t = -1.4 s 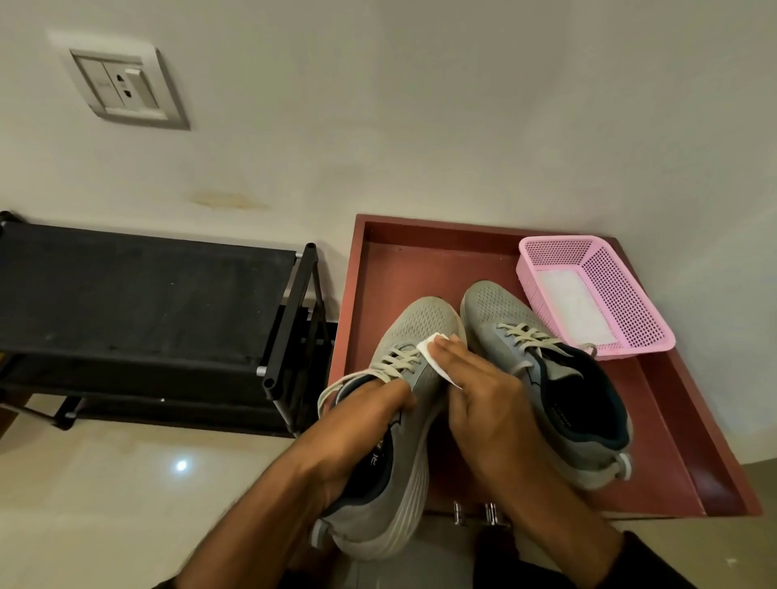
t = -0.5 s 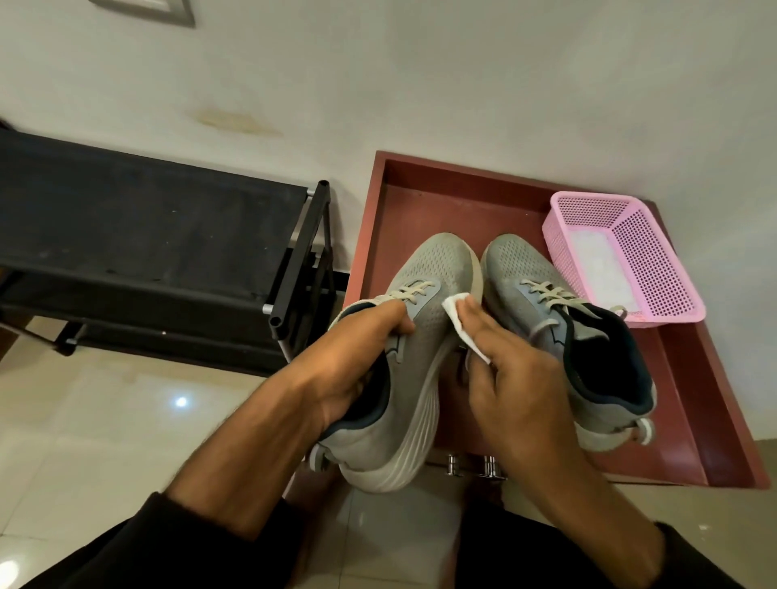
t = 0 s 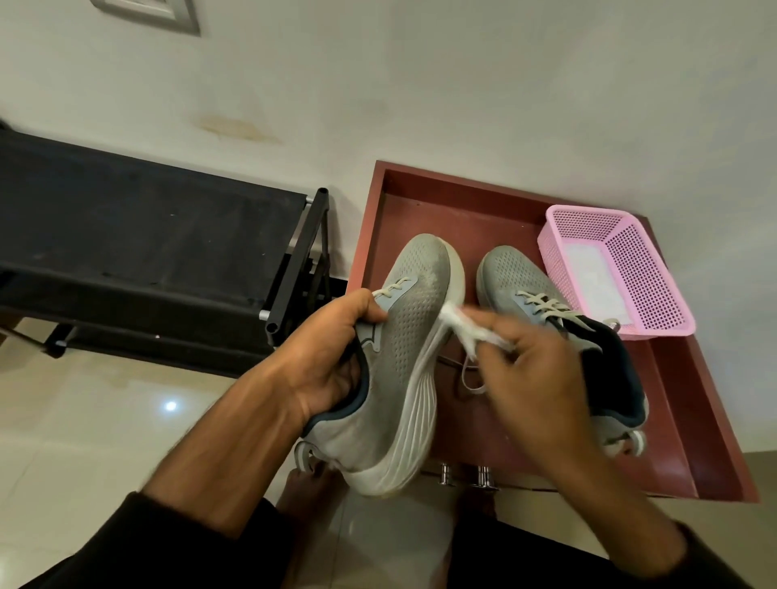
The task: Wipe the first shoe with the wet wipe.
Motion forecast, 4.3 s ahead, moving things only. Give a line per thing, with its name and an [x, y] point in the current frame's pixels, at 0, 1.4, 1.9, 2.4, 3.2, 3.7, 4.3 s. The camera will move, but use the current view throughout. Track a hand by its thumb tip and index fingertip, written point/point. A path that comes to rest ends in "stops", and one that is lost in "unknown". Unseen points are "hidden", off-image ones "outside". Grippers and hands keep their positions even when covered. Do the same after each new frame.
grey sneaker: [395, 362] hidden hidden [413, 376] [408, 378] [413, 380] [405, 376]
white wet wipe: [467, 328] [509, 268] [466, 297] [484, 323] [477, 333] [471, 319] [476, 312]
right hand: [484, 334]/[463, 294] [506, 268]/[510, 255] [488, 292]/[452, 271] [503, 322]/[465, 296] [484, 344]/[449, 314] [486, 309]/[447, 294] [502, 319]/[459, 292]

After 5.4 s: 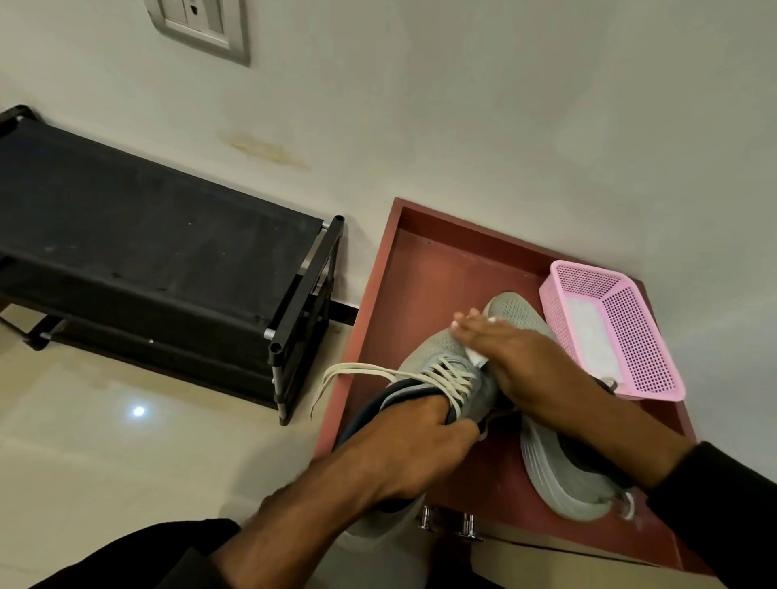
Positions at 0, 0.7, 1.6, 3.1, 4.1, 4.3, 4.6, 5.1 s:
white wet wipe: [476, 356] [433, 346] [498, 334] [442, 341] [441, 333] [464, 349] [458, 371] [478, 346]
left hand: [471, 415]/[450, 438] [470, 413]/[450, 438] [467, 411]/[449, 434] [459, 400]/[454, 414] [458, 397]/[454, 413] [459, 397]/[454, 416] [461, 399]/[447, 423] [463, 392]/[464, 402]
right hand: [488, 354]/[450, 322] [470, 372]/[436, 345] [511, 344]/[487, 314] [485, 368]/[445, 334] [475, 349]/[439, 320] [499, 360]/[454, 327] [481, 372]/[435, 347] [499, 357]/[474, 316]

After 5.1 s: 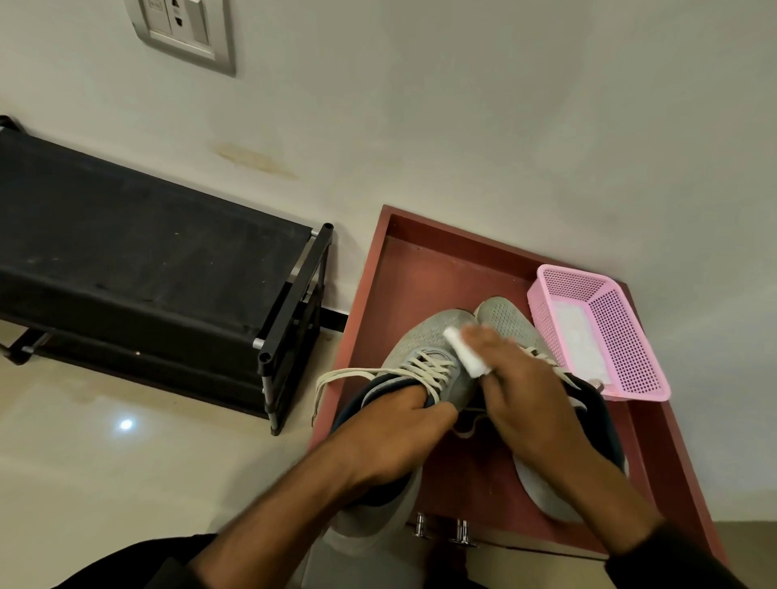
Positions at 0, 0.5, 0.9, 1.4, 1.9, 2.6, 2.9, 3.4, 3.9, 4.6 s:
grey sneaker: [407, 407] [422, 417] [417, 409] [422, 403] [442, 405] [478, 358] [466, 381] [457, 390] [457, 384] [449, 381]
white wet wipe: [466, 352] [455, 387] [434, 409] [441, 423] [473, 397] [474, 422] [486, 406] [479, 395] [505, 462] [489, 436]
left hand: [451, 398]/[453, 408] [432, 333]/[469, 358] [415, 350]/[456, 357] [455, 439]/[447, 429] [432, 471]/[456, 444] [472, 347]/[487, 376] [468, 352]/[493, 371] [456, 351]/[485, 375] [445, 338]/[479, 349] [438, 330]/[471, 345]
right hand: [487, 362]/[462, 322] [464, 416]/[460, 357] [456, 428]/[435, 376] [454, 445]/[444, 386] [481, 422]/[474, 362] [506, 450]/[496, 381] [514, 431]/[506, 363] [503, 431]/[493, 358] [549, 491]/[507, 432] [523, 468]/[507, 407]

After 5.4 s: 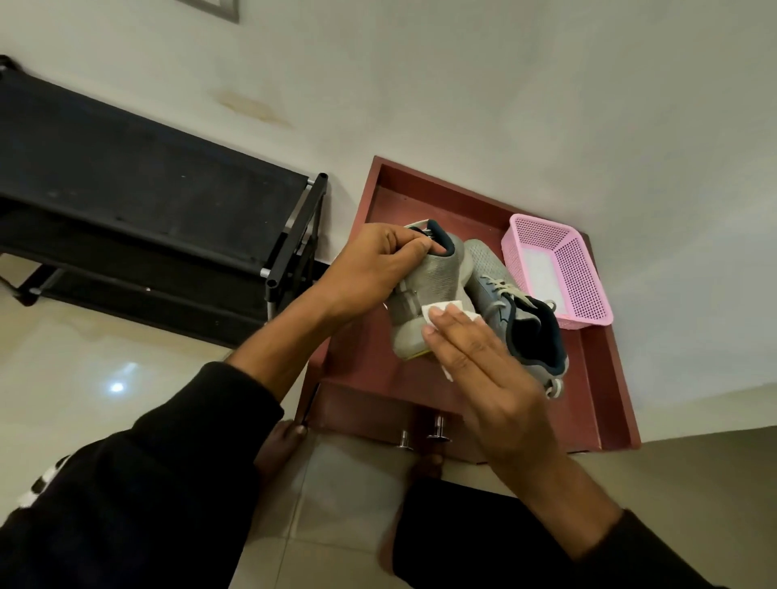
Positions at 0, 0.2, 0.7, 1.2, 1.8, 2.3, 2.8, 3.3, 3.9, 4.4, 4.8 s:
grey sneaker: [431, 285] [424, 289] [420, 286] [417, 284] [412, 274] [413, 283] [407, 283] [403, 279] [399, 281] [398, 282] [403, 288]
white wet wipe: [442, 316] [447, 320] [451, 320] [494, 269] [411, 302] [476, 262] [444, 277] [424, 273] [413, 270] [429, 259] [445, 260]
left hand: [427, 240]/[447, 257] [422, 241]/[442, 258] [415, 237]/[436, 254] [409, 235]/[432, 250] [402, 231]/[425, 246] [406, 231]/[429, 246] [406, 229]/[429, 244] [403, 228]/[427, 245] [400, 229]/[425, 246] [389, 237]/[407, 256] [391, 245]/[409, 265]
right hand: [469, 353]/[445, 316] [476, 343]/[453, 310] [480, 332]/[450, 296] [506, 292]/[504, 249] [446, 329]/[406, 288] [485, 253]/[480, 238] [450, 259]/[470, 243] [411, 286]/[432, 254] [431, 301]/[421, 263] [431, 282]/[433, 252] [447, 277]/[446, 250]

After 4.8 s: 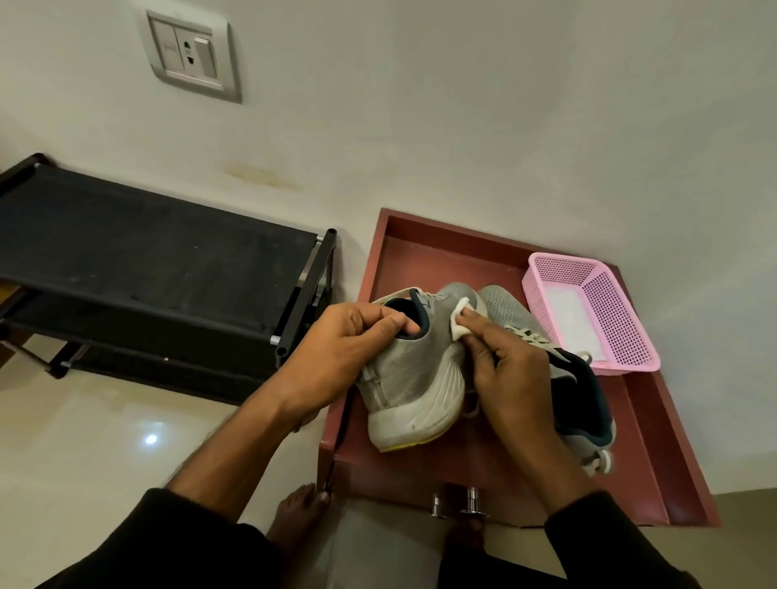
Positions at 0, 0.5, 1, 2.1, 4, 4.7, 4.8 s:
grey sneaker: [415, 362] [413, 352] [409, 352] [433, 347] [443, 380] [444, 353] [444, 353]
white wet wipe: [460, 319] [453, 335] [432, 347] [481, 339] [474, 343] hidden hidden
left hand: [399, 315]/[419, 335] [387, 308]/[408, 325] [385, 310]/[406, 327] [449, 383]/[447, 381] [462, 294]/[471, 268] [577, 350]/[585, 321] [596, 345]/[597, 323]
right hand: [464, 337]/[461, 309] [458, 356]/[454, 328] [447, 364]/[440, 339] [478, 348]/[475, 327] [474, 343]/[465, 336] unknown

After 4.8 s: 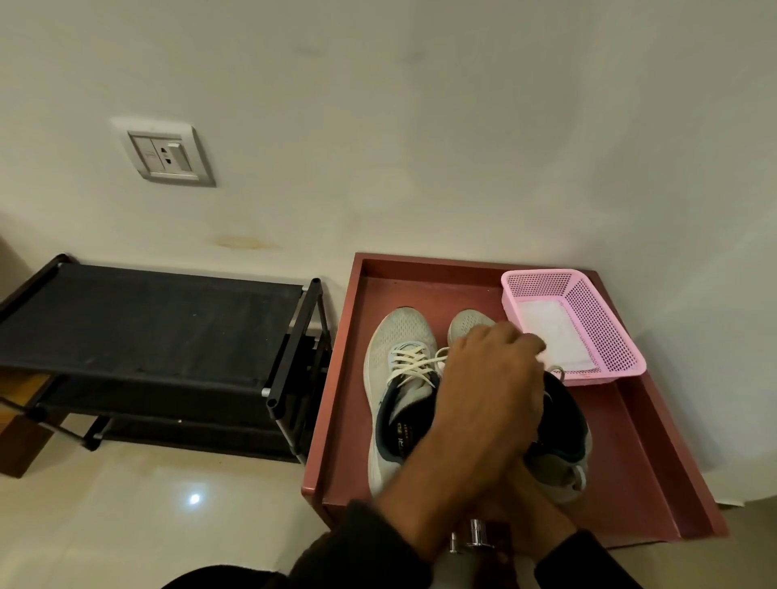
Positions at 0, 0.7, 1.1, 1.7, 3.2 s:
grey sneaker: [403, 391] [396, 389] [405, 389] [403, 376] [375, 372]
white wet wipe: hidden hidden hidden [447, 429] [483, 354]
left hand: [540, 363]/[541, 341] [424, 392]/[430, 381] [439, 390]/[442, 386] [405, 376]/[434, 380] [396, 372]/[401, 395]
right hand: [448, 411]/[434, 413] [440, 376]/[431, 370] [446, 375]/[436, 368] [446, 402]/[441, 420] [493, 356]/[496, 335]

